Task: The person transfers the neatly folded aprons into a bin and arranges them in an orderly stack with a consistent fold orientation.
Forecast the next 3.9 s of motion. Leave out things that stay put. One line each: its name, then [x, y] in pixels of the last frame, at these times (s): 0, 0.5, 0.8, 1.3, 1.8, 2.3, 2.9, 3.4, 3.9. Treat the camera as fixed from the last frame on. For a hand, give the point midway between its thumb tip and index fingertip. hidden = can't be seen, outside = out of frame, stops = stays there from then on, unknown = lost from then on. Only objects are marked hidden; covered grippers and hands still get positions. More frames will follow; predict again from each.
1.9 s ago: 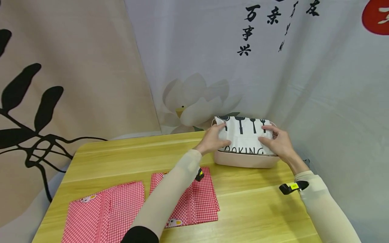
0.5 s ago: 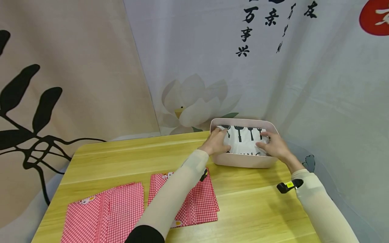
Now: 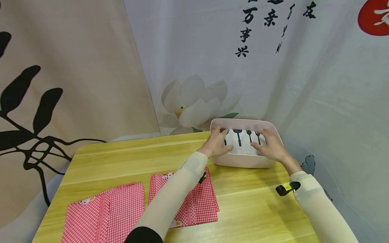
left hand: [227, 137] [230, 138] [228, 137] [219, 139] [211, 142] [197, 145] [183, 152] [174, 158] [169, 166]
right hand: [250, 137] [248, 135] [248, 134] [241, 137] [232, 141] [224, 145] [213, 150] [208, 155] [204, 163]

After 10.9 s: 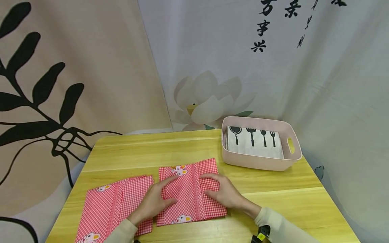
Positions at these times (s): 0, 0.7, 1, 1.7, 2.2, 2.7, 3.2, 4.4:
folded red gingham apron: [191, 192] [194, 186] [196, 183] [202, 176] [209, 169] [215, 166] [223, 161] [237, 149]
left hand: [174, 187] [176, 181] [177, 179] [182, 170] [189, 163] [193, 158] [202, 151] [215, 139]
right hand: [198, 184] [204, 177] [206, 174] [214, 167] [222, 162] [228, 158] [237, 154] [251, 142]

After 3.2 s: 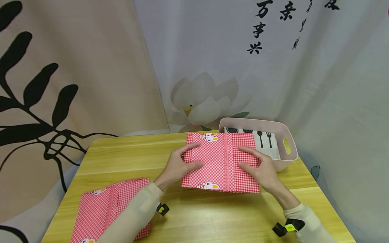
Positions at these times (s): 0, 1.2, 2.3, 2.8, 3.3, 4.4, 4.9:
folded red gingham apron: [221, 162] [234, 150] [236, 143] [241, 139] [246, 136] [252, 135] [252, 137]
left hand: [199, 153] [212, 141] [215, 135] [220, 131] [224, 128] [229, 126] [228, 129]
right hand: [234, 155] [248, 144] [250, 136] [254, 133] [258, 131] [263, 129] [263, 131]

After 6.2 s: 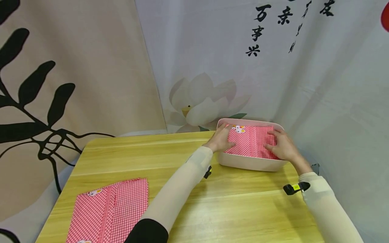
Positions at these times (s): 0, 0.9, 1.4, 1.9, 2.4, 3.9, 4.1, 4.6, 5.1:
left hand: [231, 133] [234, 135] [229, 138] [223, 144] [214, 149] [187, 159] unknown
right hand: [262, 138] [255, 136] [250, 138] [243, 141] [233, 144] [207, 153] [204, 155] [194, 162] [186, 168]

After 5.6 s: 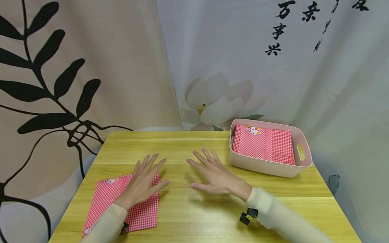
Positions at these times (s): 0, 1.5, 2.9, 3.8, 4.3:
left hand: [164, 170] [120, 181] [108, 192] stops
right hand: [185, 172] [149, 187] [144, 192] [143, 191] [141, 194]

